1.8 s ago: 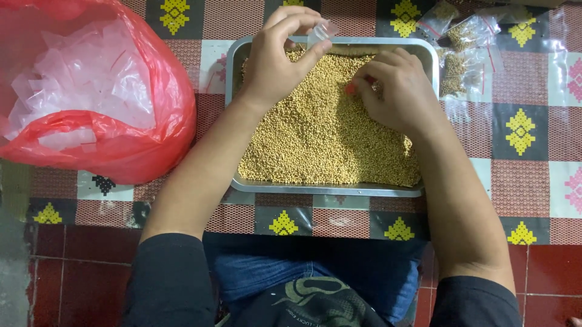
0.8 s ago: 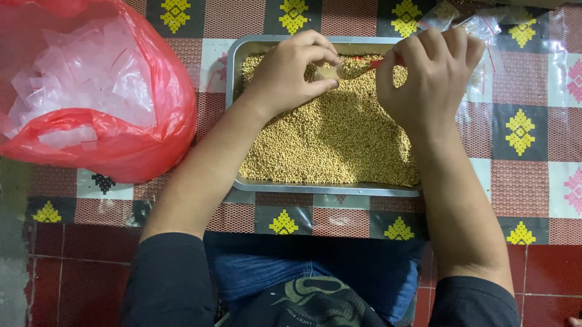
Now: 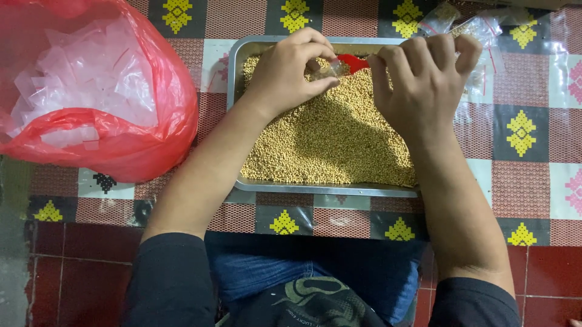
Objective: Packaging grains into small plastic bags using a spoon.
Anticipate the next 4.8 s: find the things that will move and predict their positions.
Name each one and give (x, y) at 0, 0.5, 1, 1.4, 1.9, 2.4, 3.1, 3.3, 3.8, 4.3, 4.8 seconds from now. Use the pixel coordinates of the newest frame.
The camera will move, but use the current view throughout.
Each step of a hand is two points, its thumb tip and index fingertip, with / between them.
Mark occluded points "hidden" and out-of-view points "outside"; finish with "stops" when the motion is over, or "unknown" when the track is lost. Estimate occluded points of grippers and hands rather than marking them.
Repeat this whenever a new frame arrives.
red plastic spoon: (358, 63) (366, 55) (357, 76) stops
small clear zip bag: (331, 69) (327, 65) (332, 47) (347, 67) (355, 68) (354, 73) (352, 73) (371, 55) (394, 34) (421, 10) (421, 10)
left hand: (338, 86)/(333, 64) (337, 80)/(331, 61) (339, 52)/(343, 40) (339, 63)/(358, 40) (350, 79)/(354, 70) (349, 68)/(346, 67) (346, 73)/(344, 73) (347, 71)/(349, 46) outside/(182, 2) (111, 60)/(110, 53) (113, 46)/(96, 28)
right hand: (374, 46)/(391, 60) (387, 42)/(399, 55) (367, 64)/(377, 68) (358, 63)/(366, 55) (368, 67)/(367, 66) (364, 76)/(364, 75) (353, 76)/(354, 72) (386, 52)/(396, 32) (409, 51)/outside (402, 51)/(428, 11) (403, 50)/(413, 26)

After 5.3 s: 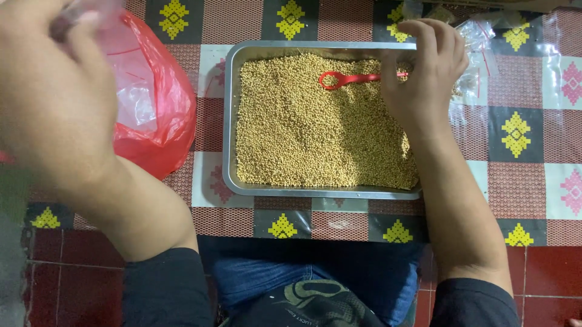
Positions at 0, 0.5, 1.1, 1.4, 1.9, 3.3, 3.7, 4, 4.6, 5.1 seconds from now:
red plastic spoon: (353, 79) (353, 79) (353, 79) (353, 79) (353, 79) (351, 80) (355, 61) (352, 83) (359, 82) (376, 66)
small clear zip bag: (96, 20) (325, 58) (339, 77) (343, 74) (336, 79) (319, 39) (317, 37) (318, 38) (313, 50) (316, 62)
left hand: (82, 28)/(83, 2) (320, 60)/(322, 53) (334, 73)/(346, 68) (342, 73)/(339, 67) (339, 85)/(329, 72) (333, 54)/(325, 23) (331, 51)/(321, 19) (333, 54)/(322, 20) (331, 66)/(324, 28) (330, 79)/(330, 44)
right hand: (392, 53)/(401, 31) (341, 93)/(341, 84) (349, 78)/(351, 68) (347, 82)/(356, 66) (345, 87)/(348, 83) (364, 80)/(367, 74) (377, 60)/(376, 58) (357, 81)/(351, 77) (363, 83)/(360, 80) (387, 66)/(393, 69)

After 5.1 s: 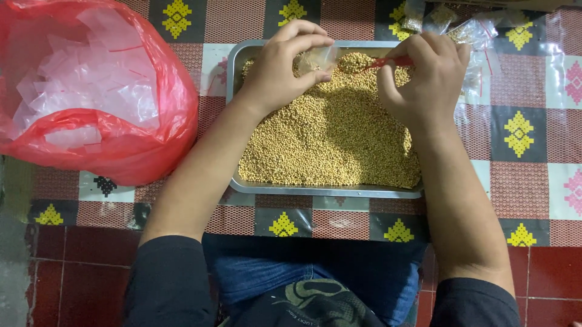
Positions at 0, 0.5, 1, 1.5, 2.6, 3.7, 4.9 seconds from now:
red plastic spoon: (377, 63) (347, 71) (353, 57) (360, 79) stops
small clear zip bag: (317, 60) (320, 71) (316, 62) (326, 69) (342, 80) (391, 37) (419, 29)
left hand: (332, 77)/(331, 42) (330, 83)/(333, 57) (334, 78)/(329, 49) (343, 92)/(344, 48) (335, 70)/(336, 69) unknown
right hand: (389, 64)/(395, 67) (348, 72)/(353, 64) (378, 56)/(377, 55) (372, 74)/(374, 71) (353, 75)/(358, 51) (409, 49)/(400, 38) (408, 51)/(427, 13)

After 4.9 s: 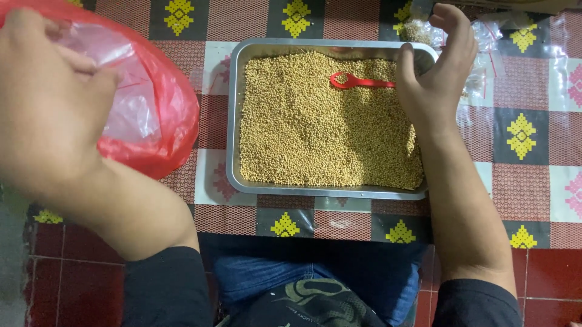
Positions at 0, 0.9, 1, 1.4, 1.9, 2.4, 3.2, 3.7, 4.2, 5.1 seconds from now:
small clear zip bag: hidden (342, 58) (344, 69) (355, 69) (344, 67) (342, 75) (334, 84) (336, 75) (340, 68) (330, 41)
left hand: (105, 75)/(62, 33) (323, 78)/(330, 41) (324, 84)/(336, 54) (341, 87)/(353, 34) (344, 64)/(350, 54) (349, 80)/(342, 66) (351, 96)/(332, 64) (348, 85)/(342, 60) (345, 76)/(354, 44) (343, 55)/(342, 24)
right hand: (411, 51)/(431, 13) (371, 64)/(361, 59) (361, 74)/(359, 62) (363, 62)/(385, 27) (371, 58)/(368, 44) (358, 72)/(355, 64) (344, 93)/(348, 83) (350, 81)/(349, 78) (349, 75)/(353, 73) (365, 83)/(361, 78)

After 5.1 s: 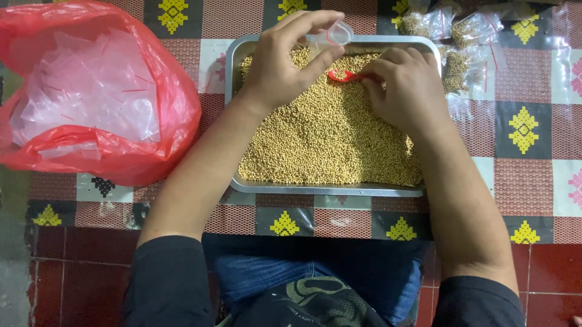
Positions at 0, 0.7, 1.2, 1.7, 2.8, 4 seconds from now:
red plastic spoon: (355, 76) (359, 60) (355, 63) (353, 74) (366, 67) (399, 39)
small clear zip bag: (329, 36) (325, 33) (322, 32) (321, 32) (320, 32) (320, 55)
left hand: (343, 50)/(341, 18) (337, 44)/(335, 13) (336, 42)/(333, 11) (335, 42)/(332, 12) (334, 42)/(330, 12) (335, 68)/(338, 39)
right hand: (365, 79)/(361, 73) (379, 68)/(368, 48) (375, 66)/(371, 60) (370, 76)/(358, 66) (383, 51)/(378, 56) (445, 13)/(436, 23)

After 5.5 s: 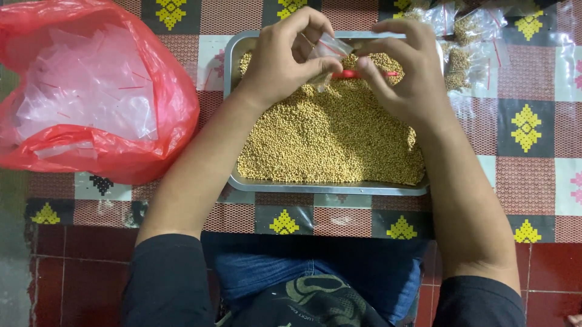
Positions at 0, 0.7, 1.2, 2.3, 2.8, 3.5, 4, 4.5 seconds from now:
small clear zip bag: (326, 58) (341, 74) (345, 71) hidden hidden hidden (461, 18) (461, 18)
small clear zip bag: hidden hidden hidden hidden hidden (101, 25) (282, 22) (345, 65)
left hand: (348, 69)/(330, 39) (337, 62)/(334, 64) (340, 67)/(340, 66) (75, 60)/(88, 66) (117, 53)/(113, 28) (64, 26)/(66, 33) outside/(252, 15) (342, 58)/(345, 54)
right hand: (356, 64)/(361, 54) (360, 69)/(363, 60) (350, 75)/(355, 66) (402, 36)/outside (404, 35)/(429, 3) (400, 33)/(411, 18) (391, 43)/(391, 30) (360, 65)/(359, 57)

